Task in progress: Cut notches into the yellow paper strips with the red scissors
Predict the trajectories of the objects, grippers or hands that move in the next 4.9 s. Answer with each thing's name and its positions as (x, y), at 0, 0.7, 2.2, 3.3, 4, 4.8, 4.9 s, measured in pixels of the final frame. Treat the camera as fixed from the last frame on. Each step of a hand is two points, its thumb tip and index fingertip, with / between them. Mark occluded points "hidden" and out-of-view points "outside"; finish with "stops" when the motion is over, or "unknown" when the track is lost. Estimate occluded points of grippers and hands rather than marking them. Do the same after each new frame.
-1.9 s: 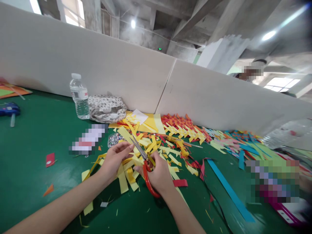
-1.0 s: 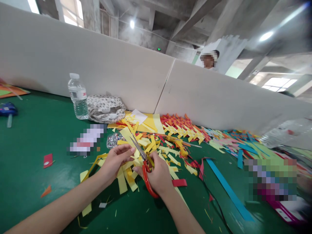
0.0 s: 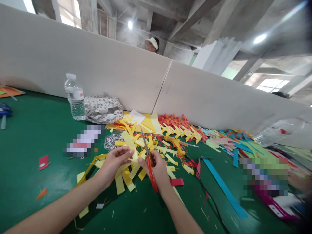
red-handled scissors: (149, 159) (152, 159) (156, 155) (155, 155) (154, 156) (149, 158) (149, 157)
pale yellow paper strip: (131, 144) (135, 148) (147, 151) (147, 152) (146, 148) (144, 152) (144, 151)
left hand: (134, 152)/(133, 151) (137, 155)/(135, 154) (141, 166)/(139, 165) (139, 159)/(139, 160) (139, 161)/(140, 164) (136, 161)/(139, 162) (136, 162)/(139, 163)
right hand: (141, 161)/(147, 160) (138, 161)/(148, 156) (142, 160)/(153, 154) (141, 159)/(152, 154) (141, 160)/(151, 155) (139, 162)/(148, 156) (139, 163)/(148, 156)

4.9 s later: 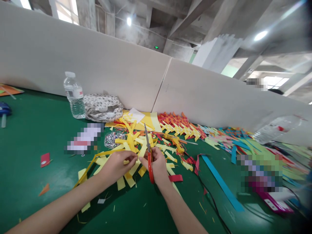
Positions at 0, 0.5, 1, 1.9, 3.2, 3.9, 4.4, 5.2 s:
pale yellow paper strip: (143, 149) (144, 150) (143, 151) (142, 152) (134, 149) (135, 150) (134, 150) (134, 147)
left hand: (136, 159)/(139, 160) (137, 159)/(139, 159) (136, 160)/(138, 158) (134, 158)/(136, 158) (134, 148)/(134, 150) (131, 144)/(131, 144) (129, 141)/(129, 142) (135, 151)/(132, 149)

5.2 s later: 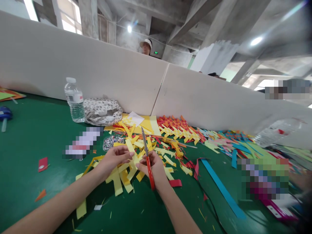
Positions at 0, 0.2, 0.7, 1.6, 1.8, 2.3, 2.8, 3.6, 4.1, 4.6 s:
red-handled scissors: (148, 159) (148, 159) (145, 162) stops
left hand: (133, 155)/(130, 152) (133, 156)/(131, 153) (131, 151)/(126, 150) (130, 150)/(129, 145) (130, 150)/(129, 147) (131, 150)/(128, 146) (129, 147)/(127, 144) (128, 146)/(127, 146) (129, 146)/(127, 146) (131, 148)/(129, 147)

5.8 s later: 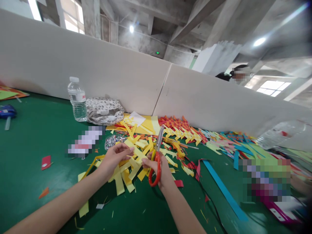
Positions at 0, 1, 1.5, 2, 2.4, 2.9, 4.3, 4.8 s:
red-handled scissors: (156, 157) (154, 157) (157, 157) (156, 156) (151, 159) (143, 164) (168, 152) (178, 148)
pale yellow paper strip: (137, 152) (129, 176) (137, 170) (140, 163) (131, 142) (126, 140) (132, 141) (130, 153)
left hand: (133, 148)/(130, 150) (140, 168)/(138, 173) (140, 169)/(138, 171) (140, 170)/(139, 171) (135, 151)/(132, 150) (131, 148)/(128, 147) (133, 152)/(131, 149) (130, 147)/(130, 155)
right hand: (142, 158)/(151, 155) (140, 164)/(149, 155) (143, 158)/(152, 153) (143, 159)/(152, 153) (143, 160)/(151, 153) (137, 169)/(146, 157) (161, 147)/(162, 151) (171, 150)/(174, 149)

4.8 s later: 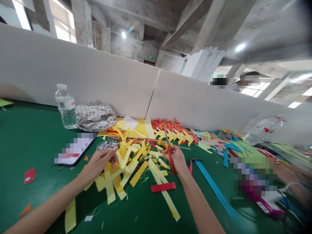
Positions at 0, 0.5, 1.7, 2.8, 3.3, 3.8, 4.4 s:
red-handled scissors: (169, 150) (145, 137) (131, 111) (141, 160) (145, 159) (143, 160) (138, 163)
golden yellow paper strip: hidden hidden (125, 127) (119, 157) (125, 159) (121, 158) (121, 157)
left hand: (120, 152)/(120, 160) (133, 169)/(136, 176) (127, 158)/(132, 164) (124, 155)/(123, 157) (117, 150)/(118, 150) (125, 158)/(121, 148) (126, 159)/(126, 151)
right hand: (163, 152)/(165, 151) (141, 139)/(145, 138) (123, 115)/(130, 113) (128, 168)/(137, 159) (132, 161)/(142, 157) (130, 165)/(140, 159) (127, 168)/(136, 161)

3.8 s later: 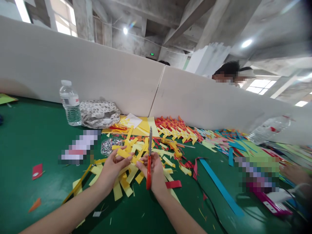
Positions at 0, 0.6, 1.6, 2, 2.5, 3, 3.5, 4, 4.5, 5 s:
red-handled scissors: (150, 158) (144, 161) (158, 152) (157, 153) (159, 153) (164, 151) (168, 152) (158, 154) stops
golden yellow paper strip: (127, 155) (128, 155) (134, 154) (136, 154) (138, 153) (141, 153) (144, 158) (146, 154) (145, 155) (144, 156)
left hand: (132, 156)/(127, 146) (133, 157)/(132, 149) (130, 151)/(132, 149) (131, 153)/(132, 150) (130, 152)/(133, 150) (132, 154)/(134, 155) (138, 166)/(137, 165) (141, 168)/(141, 172) (140, 173)/(139, 167) (139, 168)/(139, 171)
right hand: (137, 163)/(147, 156) (134, 166)/(143, 159) (147, 154)/(156, 151) (143, 158)/(153, 153) (145, 157)/(155, 152) (152, 151)/(159, 150) (153, 151)/(161, 149) (143, 157)/(154, 153) stops

